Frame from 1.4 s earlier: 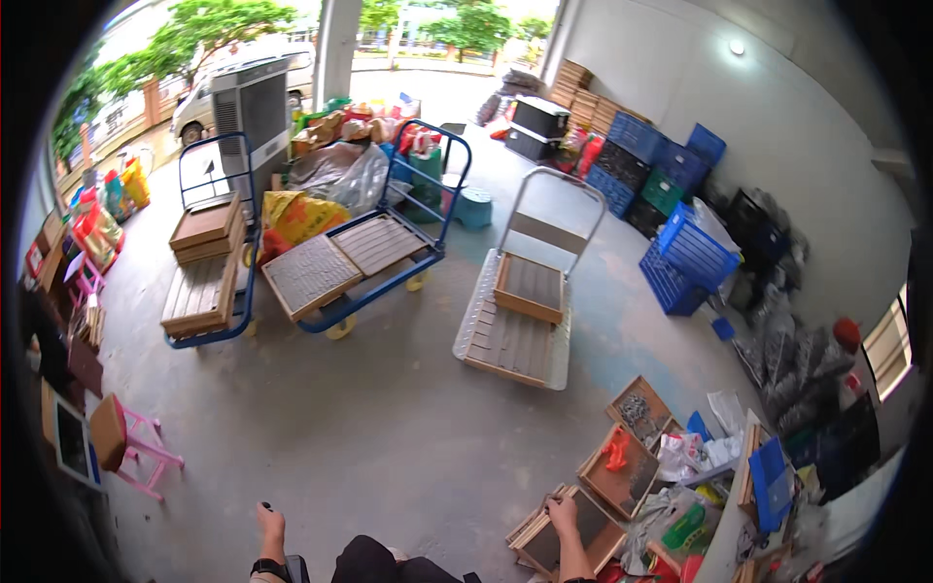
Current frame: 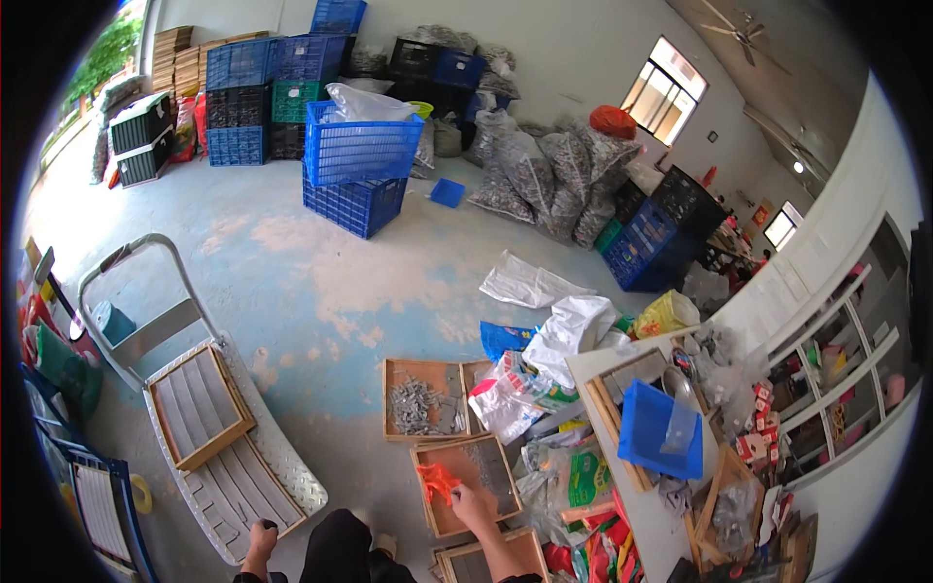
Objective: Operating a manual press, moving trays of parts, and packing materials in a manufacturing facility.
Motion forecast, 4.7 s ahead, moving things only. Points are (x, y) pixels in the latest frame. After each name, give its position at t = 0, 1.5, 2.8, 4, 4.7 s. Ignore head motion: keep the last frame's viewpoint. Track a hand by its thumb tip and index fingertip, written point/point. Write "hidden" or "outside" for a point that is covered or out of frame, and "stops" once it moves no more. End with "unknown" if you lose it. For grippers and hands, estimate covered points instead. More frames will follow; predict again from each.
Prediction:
shallow blue plastic tray: (448, 192) (448, 192) (450, 210) (387, 107) hidden
left hand: (274, 529)/(274, 528) (378, 203)/(375, 208) (453, 166)/(439, 165) (408, 107)/(403, 117) (453, 119)/(448, 118)
right hand: (450, 497)/(454, 495) (457, 215)/(459, 218) (462, 218)/(469, 222) (438, 118)/(432, 118) (495, 137)/(498, 139)

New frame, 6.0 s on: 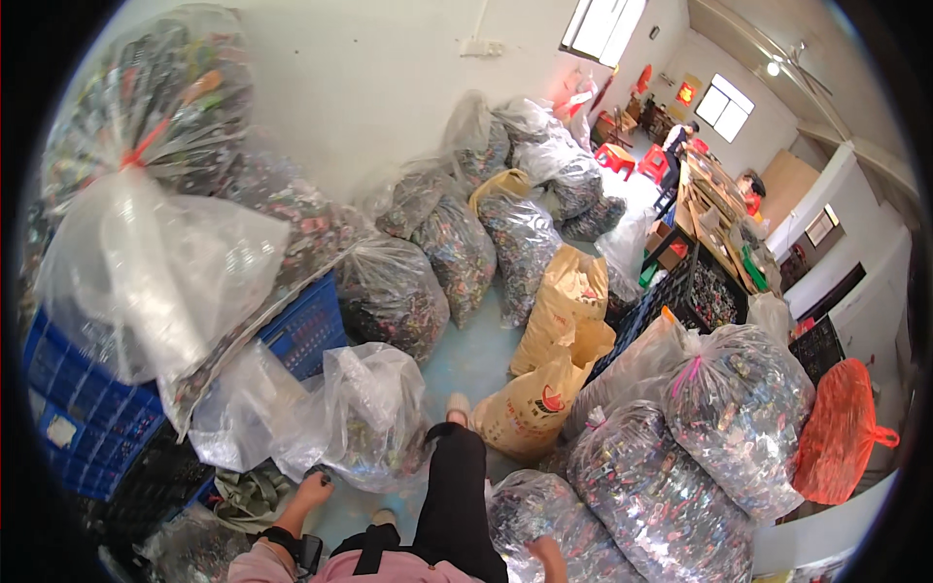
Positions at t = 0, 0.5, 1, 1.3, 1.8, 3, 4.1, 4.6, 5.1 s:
left hand: (334, 485)/(327, 479) (394, 395)/(387, 403) (414, 330)/(408, 337) (423, 284)/(420, 291) (498, 211)/(492, 215) (603, 184)/(596, 185) (645, 177)/(643, 178) (667, 172)/(666, 172) (699, 188)/(699, 189)
right hand: (521, 543)/(535, 543) (548, 398)/(552, 401) (561, 328)/(562, 334) (567, 281)/(569, 287) (610, 249)/(611, 254) (646, 216)/(647, 222) (675, 188)/(674, 191) (682, 184)/(680, 187) (702, 193)/(701, 196)

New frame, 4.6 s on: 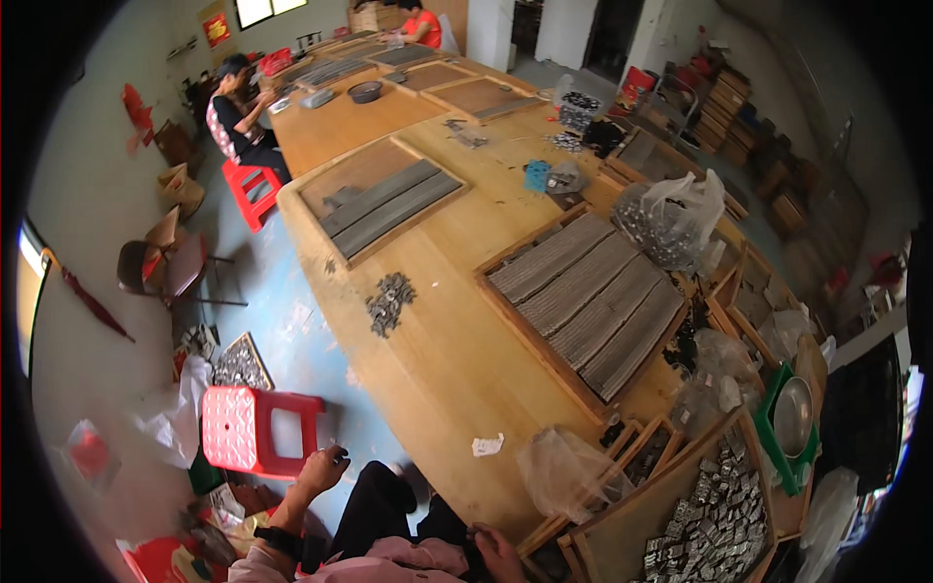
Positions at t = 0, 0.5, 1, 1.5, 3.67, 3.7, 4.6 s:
wooden tray filled with rows of metal parts: (586, 303) (586, 303) (595, 299) (592, 296) (551, 325) (546, 322) (508, 308)
left hand: (348, 462)/(344, 455) (432, 301)/(432, 304) (500, 263)/(500, 269) (496, 266)/(493, 275) (518, 213)/(510, 225) (533, 204)/(524, 221) (476, 216)/(470, 241)
right hand: (479, 536)/(478, 526) (535, 433)/(536, 432) (618, 437)/(614, 440) (625, 426)/(621, 433) (542, 433)/(529, 441) (544, 435)/(531, 444) (585, 366)/(562, 375)

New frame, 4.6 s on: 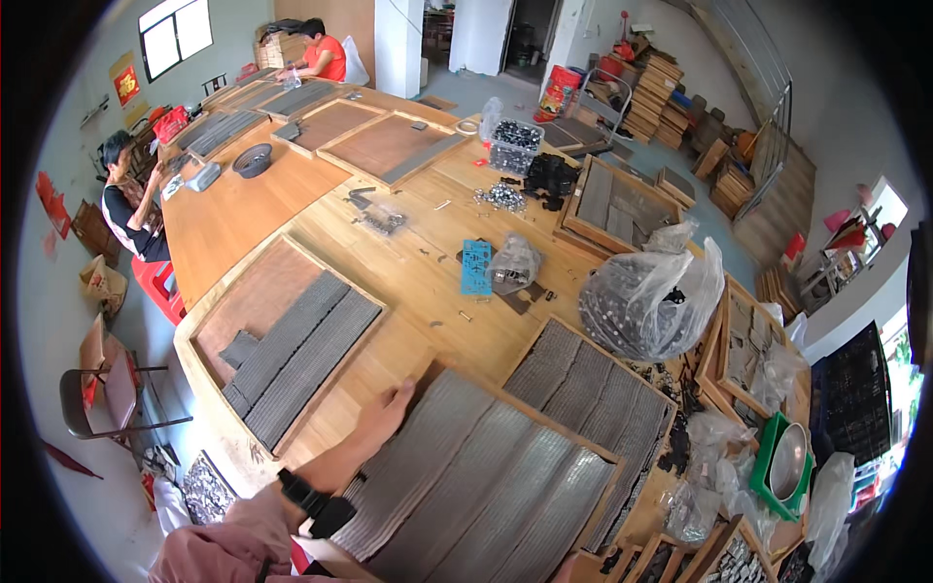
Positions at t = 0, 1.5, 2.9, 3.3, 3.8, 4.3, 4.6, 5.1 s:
wooden tray filled with rows of metal parts: (474, 488) outside hidden hidden hidden hidden hidden hidden
left hand: (405, 381)/(404, 397) outside unknown

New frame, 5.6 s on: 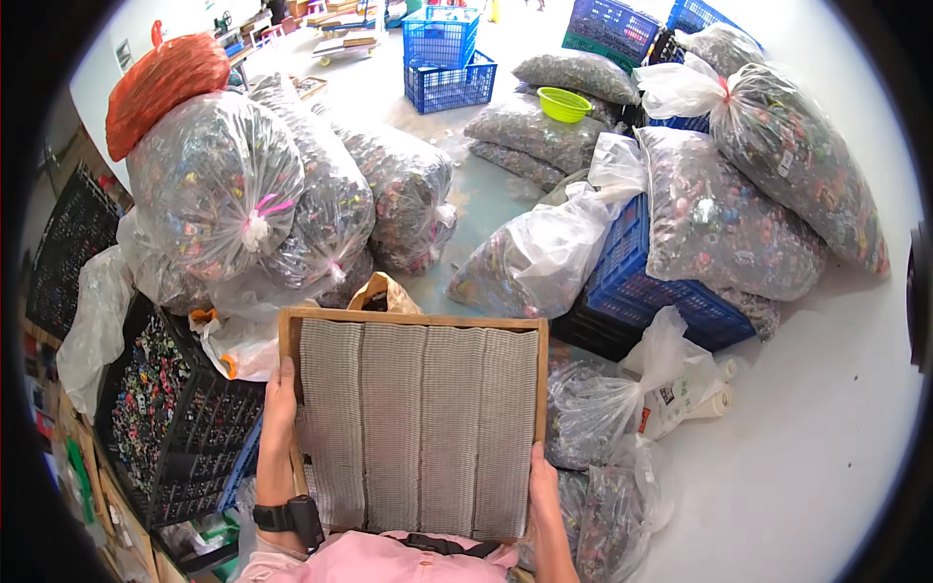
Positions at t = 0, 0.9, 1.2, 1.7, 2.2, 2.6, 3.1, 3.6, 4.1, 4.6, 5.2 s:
wooden tray filled with rows of metal parts: (415, 426) (474, 198) (481, 145) (501, 99) (478, 66) (434, 48) (391, 32) (356, 22) (344, 17) (333, 10) (303, 13)
left hand: (285, 358)/(299, 360) (377, 145)/(380, 161) (395, 102)/(398, 117) (441, 71)/(438, 85) (425, 47)/(417, 61) (388, 33)/(382, 47) (349, 25)/(345, 36) (322, 17)/(319, 25) (315, 13)/(313, 20) (307, 10)/(306, 16) (281, 13)/(280, 19)
right hand: (539, 445)/(519, 456) (568, 224)/(551, 242) (566, 169)/(552, 188) (561, 111)/(554, 125) (529, 72)/(522, 83) (477, 49)/(473, 61) (426, 29)/(423, 39) (387, 20)/(386, 29) (374, 15)/(372, 22) (357, 4)/(356, 11) (324, 7)/(324, 13)

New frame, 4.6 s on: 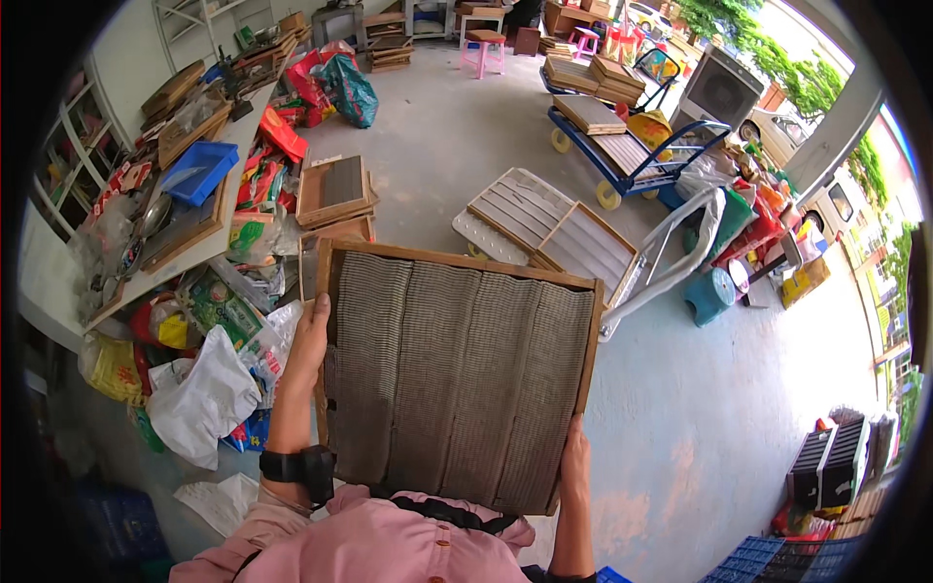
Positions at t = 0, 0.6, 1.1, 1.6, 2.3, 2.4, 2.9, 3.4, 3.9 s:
wooden tray filled with rows of metal parts: (455, 376) (428, 144) (416, 71) (430, 34) (438, 13) (438, 10) (435, 3) (420, 5) (408, 17)
left hand: (322, 294)/(333, 299) (342, 107)/(342, 124) (352, 55)/(345, 69) (387, 18)/(386, 28) (407, 2)/(405, 10) outside/(409, 5) outside outside/(392, 5) (383, 17)/(385, 21)
right hand: (584, 416)/(558, 422) (520, 162)/(509, 183) (479, 77)/(475, 94) (475, 43)/(470, 55) (471, 16)/(467, 25) (470, 15)/(468, 24) (463, 6)/(462, 14) (444, 4)/(444, 11) (427, 13)/(428, 19)

